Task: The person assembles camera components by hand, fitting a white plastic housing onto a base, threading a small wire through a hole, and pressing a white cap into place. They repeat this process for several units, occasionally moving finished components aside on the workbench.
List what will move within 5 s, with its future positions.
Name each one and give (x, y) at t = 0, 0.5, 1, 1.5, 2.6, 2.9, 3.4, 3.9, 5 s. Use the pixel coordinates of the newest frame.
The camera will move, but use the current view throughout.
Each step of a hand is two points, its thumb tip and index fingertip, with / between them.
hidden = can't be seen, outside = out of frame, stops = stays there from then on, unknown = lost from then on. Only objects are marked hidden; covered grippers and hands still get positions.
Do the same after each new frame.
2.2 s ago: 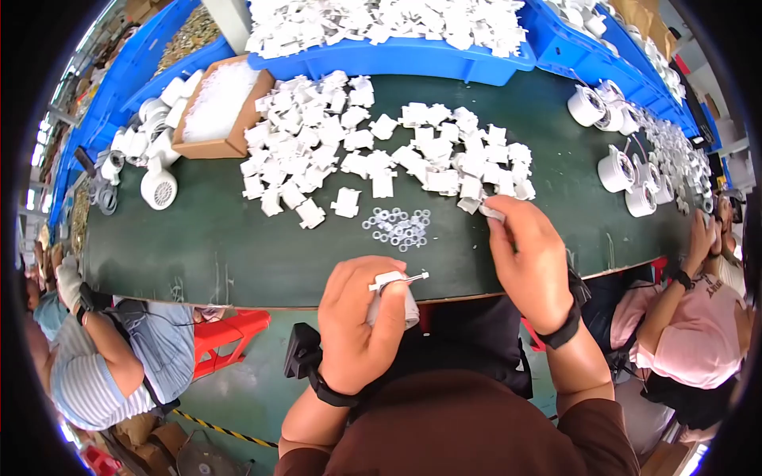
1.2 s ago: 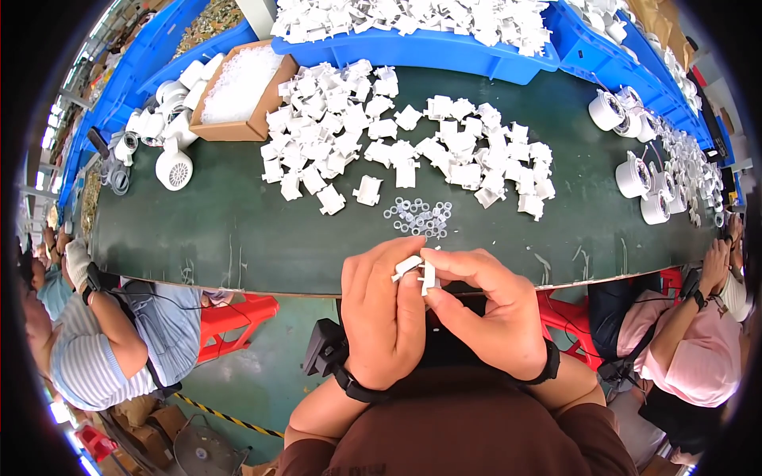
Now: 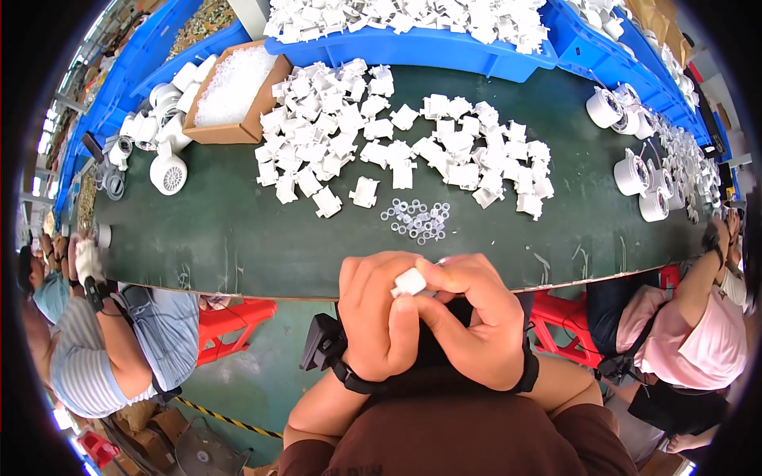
white round housing with wire: hidden (395, 307) (402, 306) (411, 307) (302, 287) (193, 191) (192, 159) stops
white round housing with wire: (631, 175) (631, 175) (631, 175) (631, 175) (631, 175) (634, 175) (523, 262) (437, 293) (427, 301)
small white plastic cap: (411, 282) (412, 283) (421, 279) (426, 287) (325, 270) hidden hidden hidden hidden
left hand: (414, 295)/(414, 264) (406, 294)/(407, 267) (416, 290)/(418, 264) (422, 295)/(425, 270) (331, 285)/(322, 266) (264, 241)/(208, 205) (427, 298)/(422, 264) (441, 298)/(436, 248) (423, 280)/(423, 273)
right hand: (416, 303)/(420, 268) (476, 255)/(472, 248) (454, 219)/(457, 213) (451, 296)/(435, 282) (497, 245)/(498, 234) (617, 172)/(652, 162) (501, 288)/(538, 227) (468, 295)/(458, 248) (512, 241)/(511, 222)

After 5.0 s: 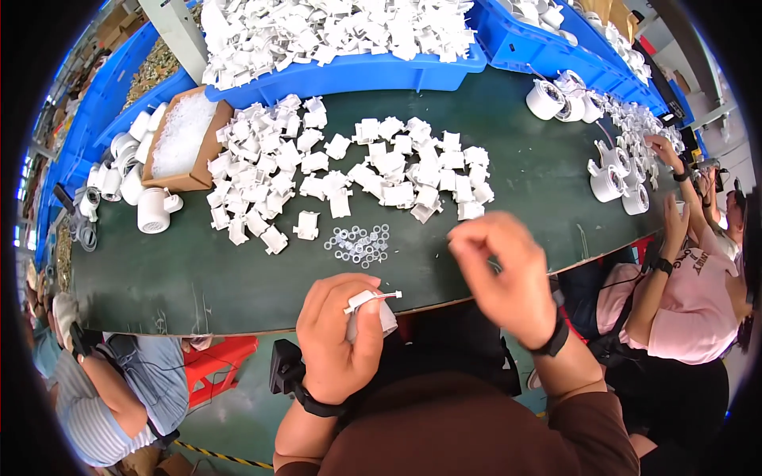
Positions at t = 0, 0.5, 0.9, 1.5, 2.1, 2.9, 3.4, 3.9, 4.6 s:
white round housing with wire: (376, 321) (389, 338) (384, 345) (345, 306) (341, 328) (363, 316) (370, 318) (358, 315) (181, 211)
small white plastic cap: (470, 209) (452, 249) (406, 295) (364, 294) (349, 304) (384, 292) (382, 300) (385, 297) hidden
left hand: (373, 301)/(373, 294) (380, 307)/(393, 307) (379, 317)/(388, 307) (355, 306)/(353, 265) (364, 309)/(356, 279) (384, 303)/(377, 278) (383, 304)/(376, 287) (379, 307)/(378, 295) (246, 270)/(185, 254)
right hand: (460, 251)/(455, 233) (463, 265)/(454, 231) (416, 309)/(398, 278) (369, 317)/(362, 279) (381, 318)/(363, 294) (414, 274)/(403, 262) (394, 295)/(384, 287) (394, 292)/(383, 284) (541, 82)/(569, 70)

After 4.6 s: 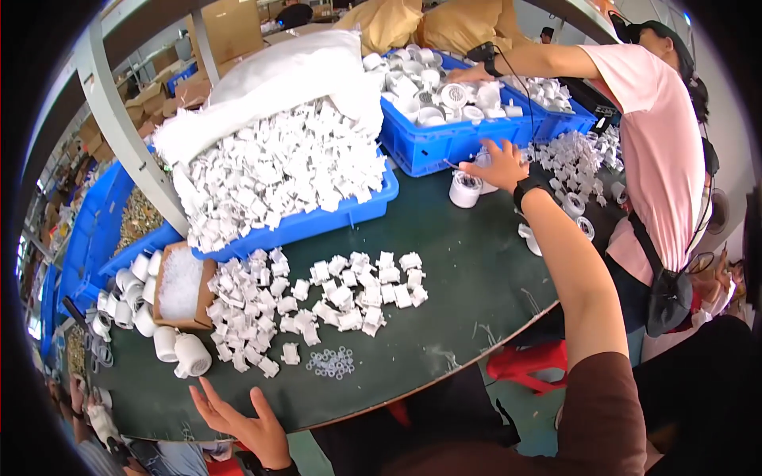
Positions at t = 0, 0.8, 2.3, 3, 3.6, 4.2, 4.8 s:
white round housing with wire: hidden (502, 277) (502, 277) (502, 277) (504, 280) (374, 412) (353, 420)
left hand: (251, 390)/(201, 380) (240, 393)/(210, 382) (244, 392)/(224, 377) (247, 393)/(228, 378) (246, 397)/(228, 382) (379, 432)/(351, 378) (353, 420)/(335, 400)
right hand: (460, 169)/(484, 143) (480, 198)/(482, 176) (592, 221)/(590, 189) (491, 193)/(491, 176) (499, 292)/(510, 259) (389, 429)/(363, 369) (365, 412)/(351, 408)

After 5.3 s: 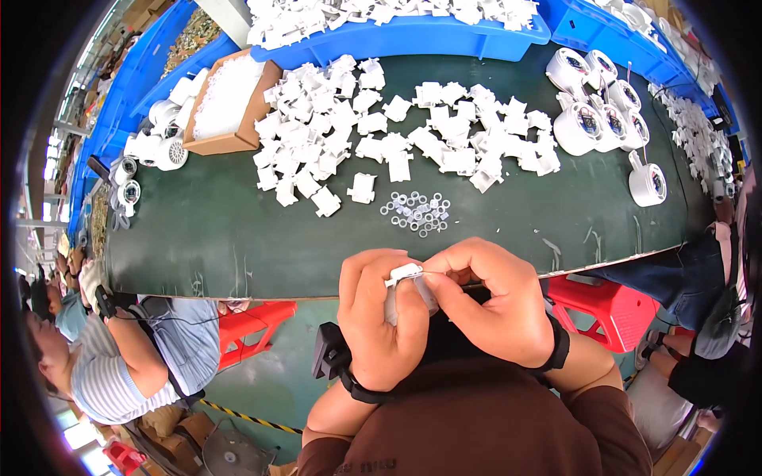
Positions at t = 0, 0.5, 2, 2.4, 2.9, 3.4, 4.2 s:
white round housing with wire: (405, 299) (409, 302) (416, 343) (390, 297) (399, 286) (386, 309) (406, 298)
small white plastic cap: (485, 176) (481, 179) (462, 304) (426, 275) (422, 274) (401, 284) (434, 275)
left hand: (405, 284)/(407, 265) (417, 283)/(412, 270) (431, 321)/(439, 312) (400, 271)/(404, 241) (411, 289)/(413, 246) (410, 290)/(402, 262) (432, 283)/(426, 260)
right hand: (438, 282)/(431, 274) (504, 200)/(486, 180) (473, 306)/(448, 287) (437, 297)/(423, 251) (425, 292)/(421, 251) (448, 286)/(437, 263) (474, 265)/(466, 250)

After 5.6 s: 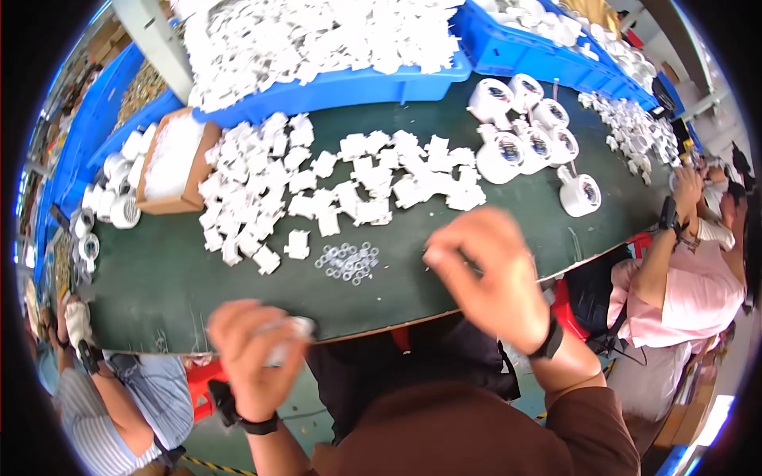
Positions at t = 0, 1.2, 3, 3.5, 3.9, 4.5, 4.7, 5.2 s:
white round housing with wire: (279, 349) (122, 257) (122, 257) (122, 257) (122, 257) hidden hidden hidden
white round housing with wire: (500, 158) (377, 329) (397, 354) (334, 350) (332, 335) (326, 354) (327, 351) (338, 345)
small white plastic cap: hidden hidden (419, 296) (372, 326) (361, 319) (349, 326) (351, 320) (373, 314)
left hand: (290, 335)/(278, 323) (392, 327)/(378, 289) (399, 332)/(404, 325) (349, 318)/(348, 299) (347, 332)/(348, 294) (361, 331)/(351, 304) (356, 326)/(348, 305) (371, 322)/(360, 306)
right hand: (439, 258)/(444, 238) (388, 330)/(371, 298) (430, 303)/(410, 280) (385, 344)/(359, 304) (369, 338)/(352, 296) (379, 337)/(355, 308) (409, 270)/(400, 263) (409, 295)/(401, 285)

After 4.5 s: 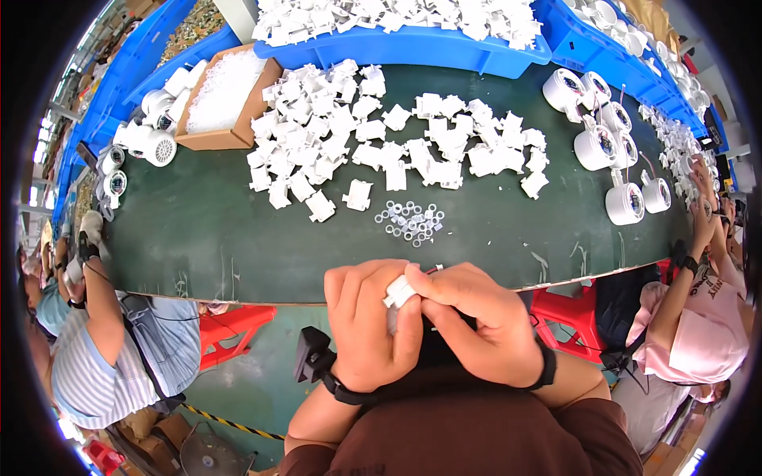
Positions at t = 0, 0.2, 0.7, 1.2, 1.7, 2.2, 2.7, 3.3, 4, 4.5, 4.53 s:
white round housing with wire: (394, 317) (400, 313) (411, 308) (420, 304) (411, 307) (233, 257) (120, 179) stops
white round housing with wire: (595, 146) (595, 146) (595, 146) (595, 146) (595, 146) (595, 146) (559, 198) (406, 302) (411, 309) (409, 305) (408, 302)
small white plastic cap: (401, 290) (404, 284) (426, 282) (422, 288) (423, 281) hidden hidden hidden hidden hidden hidden
small white plastic cap: (533, 184) (533, 184) (533, 184) (533, 184) (533, 184) (533, 184) (533, 184) (533, 184) (533, 184) (524, 197) (524, 201)
left hand: (413, 298)/(406, 267) (408, 292)/(404, 268) (420, 291)/(416, 271) (426, 296)/(424, 273) (419, 288)/(415, 280) (253, 271)/(224, 248) (361, 306)/(325, 244) (419, 298)/(408, 261) (410, 292)/(412, 278) (405, 282)/(408, 273) (403, 280)/(406, 272)
right hand: (430, 307)/(414, 272) (468, 241)/(462, 232) (466, 267)/(461, 255) (439, 287)/(432, 277) (438, 276)/(427, 267) (559, 181)/(584, 158) (539, 237)/(571, 174) (435, 303)/(421, 268) (438, 295)/(432, 278) (535, 210)/(522, 187) (533, 212)/(522, 188)

